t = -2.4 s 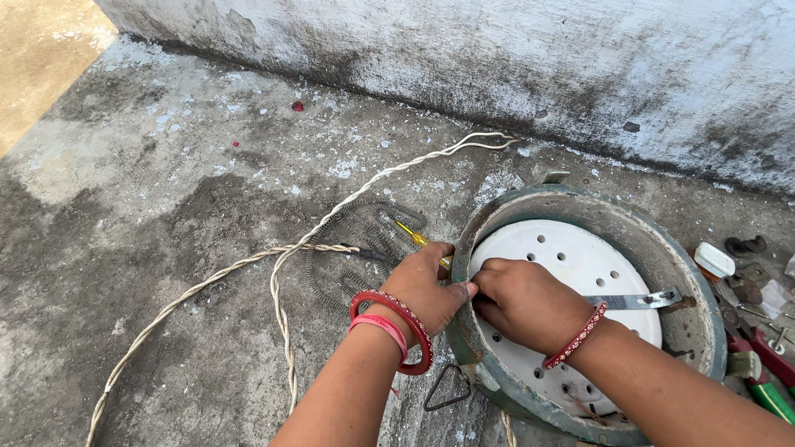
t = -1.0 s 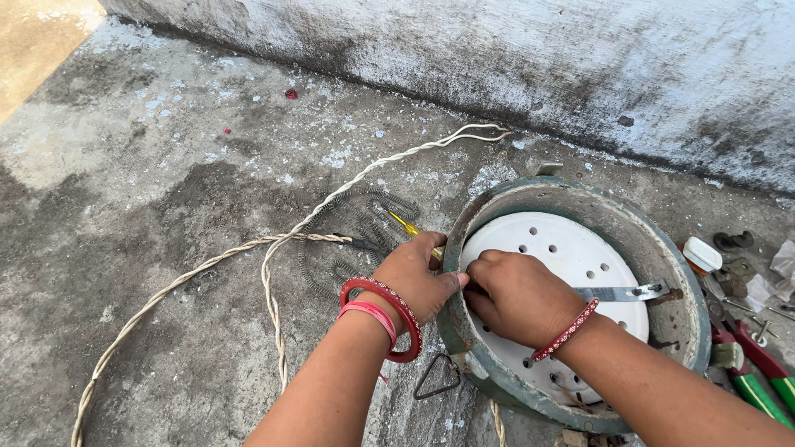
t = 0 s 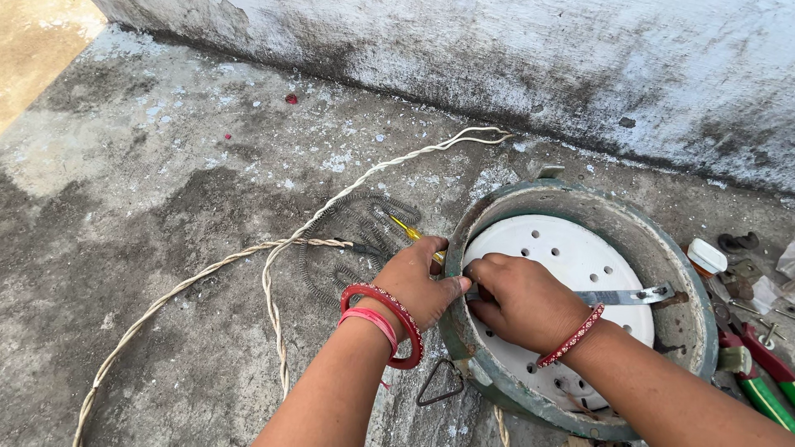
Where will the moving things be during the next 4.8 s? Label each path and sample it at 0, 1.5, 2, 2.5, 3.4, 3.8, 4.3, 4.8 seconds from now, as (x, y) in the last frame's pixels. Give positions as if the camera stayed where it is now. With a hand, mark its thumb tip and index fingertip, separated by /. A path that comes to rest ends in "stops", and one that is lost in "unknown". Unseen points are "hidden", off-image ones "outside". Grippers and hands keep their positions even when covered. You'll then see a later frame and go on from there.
left hand: (466, 284)/(443, 245) (466, 284)/(446, 246) (466, 284)/(445, 246) (465, 284)/(445, 246) (466, 285)/(445, 245) (466, 286)/(447, 247) (464, 282)/(443, 244) (529, 256)/(504, 187)
right hand: (473, 304)/(477, 285) (474, 306)/(479, 290) (473, 303)/(474, 292) (471, 303)/(477, 290) (471, 303)/(476, 295) (472, 300)/(481, 293) (494, 283)/(492, 252) (724, 376)/(746, 364)

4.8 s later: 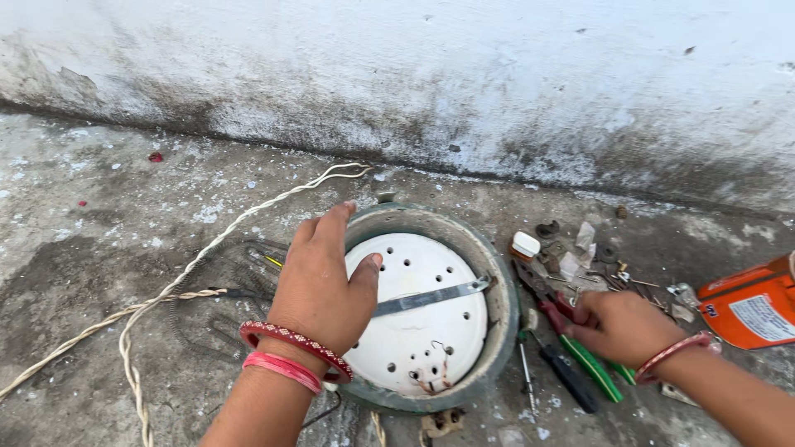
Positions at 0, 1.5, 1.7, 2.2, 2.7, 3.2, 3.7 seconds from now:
black-handled screwdriver: (559, 368) (559, 368) (559, 368) (580, 349) (588, 250) (369, 330) (366, 332)
left hand: (371, 264)/(345, 210) (366, 241)/(351, 228) (374, 243)/(360, 231) (398, 248)/(379, 228) (337, 235)/(303, 234) (319, 268)/(326, 299) (332, 271)/(337, 298)
right hand: (565, 334)/(581, 321) (583, 309)/(595, 305) (583, 334)/(592, 325) (595, 371)/(607, 352) (564, 274)/(583, 276) (361, 353)/(384, 342) (358, 353)/(368, 323)

